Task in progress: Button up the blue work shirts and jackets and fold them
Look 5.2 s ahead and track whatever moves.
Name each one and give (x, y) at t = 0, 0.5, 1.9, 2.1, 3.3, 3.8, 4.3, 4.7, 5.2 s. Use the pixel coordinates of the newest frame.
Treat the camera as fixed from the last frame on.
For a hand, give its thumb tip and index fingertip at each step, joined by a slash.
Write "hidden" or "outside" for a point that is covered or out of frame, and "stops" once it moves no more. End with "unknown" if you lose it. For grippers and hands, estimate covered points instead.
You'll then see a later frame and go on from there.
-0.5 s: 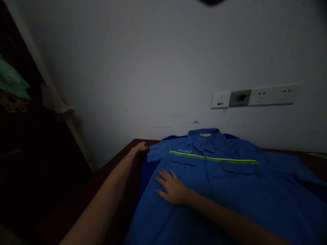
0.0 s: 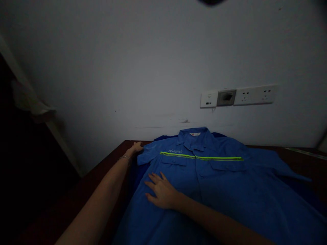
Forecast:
right hand: (147, 197)/(145, 182) (147, 196)/(145, 183) (175, 160)/(177, 149) (174, 163)/(173, 153) (180, 154)/(179, 151) (184, 154)/(182, 155) (185, 154)/(183, 155) (164, 169)/(164, 167) (163, 173)/(160, 170)

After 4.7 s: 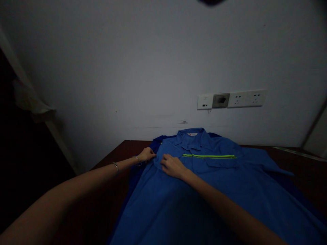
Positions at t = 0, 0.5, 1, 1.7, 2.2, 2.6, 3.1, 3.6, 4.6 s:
light blue short-sleeved work shirt: (196, 185) (196, 184) (197, 184) (203, 184) (202, 181) (201, 180) (203, 181) stops
left hand: (156, 155)/(154, 159) (154, 158)/(152, 161) (167, 157)/(168, 155) (228, 163)/(224, 162) (227, 158)/(225, 159) (227, 159)/(226, 160) (227, 159)/(228, 159) (208, 144)/(210, 145) (216, 144)/(218, 142)
right hand: (163, 166)/(163, 164) (162, 170)/(159, 167) (169, 171)/(166, 168) (292, 157)/(289, 157) (288, 164)/(287, 167) (285, 166)/(282, 168) (280, 159)/(276, 153) (233, 171)/(222, 171) (242, 178)/(227, 166)

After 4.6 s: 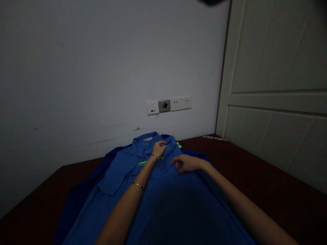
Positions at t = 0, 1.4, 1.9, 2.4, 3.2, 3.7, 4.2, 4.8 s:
light blue short-sleeved work shirt: (157, 187) (158, 183) (159, 181) (159, 181) (158, 185) (158, 185) (158, 186) (158, 188)
left hand: (165, 147)/(167, 144) (170, 136)/(168, 136) unknown
right hand: (181, 173)/(172, 166) (191, 158)/(190, 157) (189, 159)/(188, 156) (184, 171)/(179, 168) (188, 152)/(189, 152) (189, 157)/(190, 157) (191, 157)/(191, 158) (175, 168)/(172, 157)

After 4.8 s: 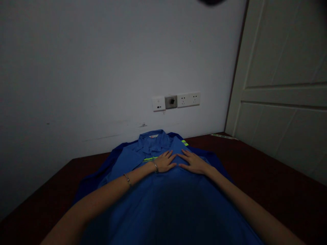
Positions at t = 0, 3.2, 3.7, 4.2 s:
light blue short-sleeved work shirt: (163, 185) (160, 167) (162, 170) (159, 165)
left hand: (176, 165)/(176, 155) (107, 145)/(111, 141) (118, 154)/(116, 153) (120, 147)/(122, 147)

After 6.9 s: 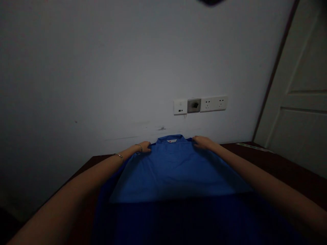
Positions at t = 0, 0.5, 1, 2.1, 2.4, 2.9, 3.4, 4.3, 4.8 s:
light blue short-sleeved work shirt: (176, 170) (177, 171) (176, 171) (179, 161) (190, 149) (241, 150) outside outside outside
left hand: (150, 151)/(151, 148) (153, 150)/(155, 147) (153, 149)/(154, 148) (153, 132)/(152, 131) (157, 120)/(156, 120) (186, 100)/(181, 98) (242, 98)/(237, 96) (306, 140)/(301, 140) (233, 136)/(230, 136)
right hand: (195, 144)/(193, 142) (191, 145)/(188, 143) (191, 145)/(189, 143) (199, 130)/(200, 131) (218, 118)/(216, 119) (288, 101)/(285, 100) outside outside outside

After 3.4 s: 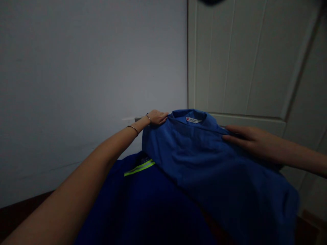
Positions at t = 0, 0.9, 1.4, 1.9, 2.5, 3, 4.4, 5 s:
light blue short-sleeved work shirt: (212, 170) (229, 188) (229, 191) (226, 185) (223, 188) (171, 168) stops
left hand: (166, 120)/(165, 117) (205, 143)/(204, 143) (174, 146)/(173, 146) (170, 151)/(167, 149) (164, 152)/(162, 150) (136, 156)/(136, 154) (95, 193)/(97, 193) (110, 173)/(109, 174)
right hand: (222, 137)/(219, 140) (246, 168)/(245, 169) (249, 180)/(248, 183) (231, 191)/(228, 188) (221, 220)/(218, 216) (173, 195)/(171, 194) (127, 178)/(128, 179) (128, 177)/(128, 179)

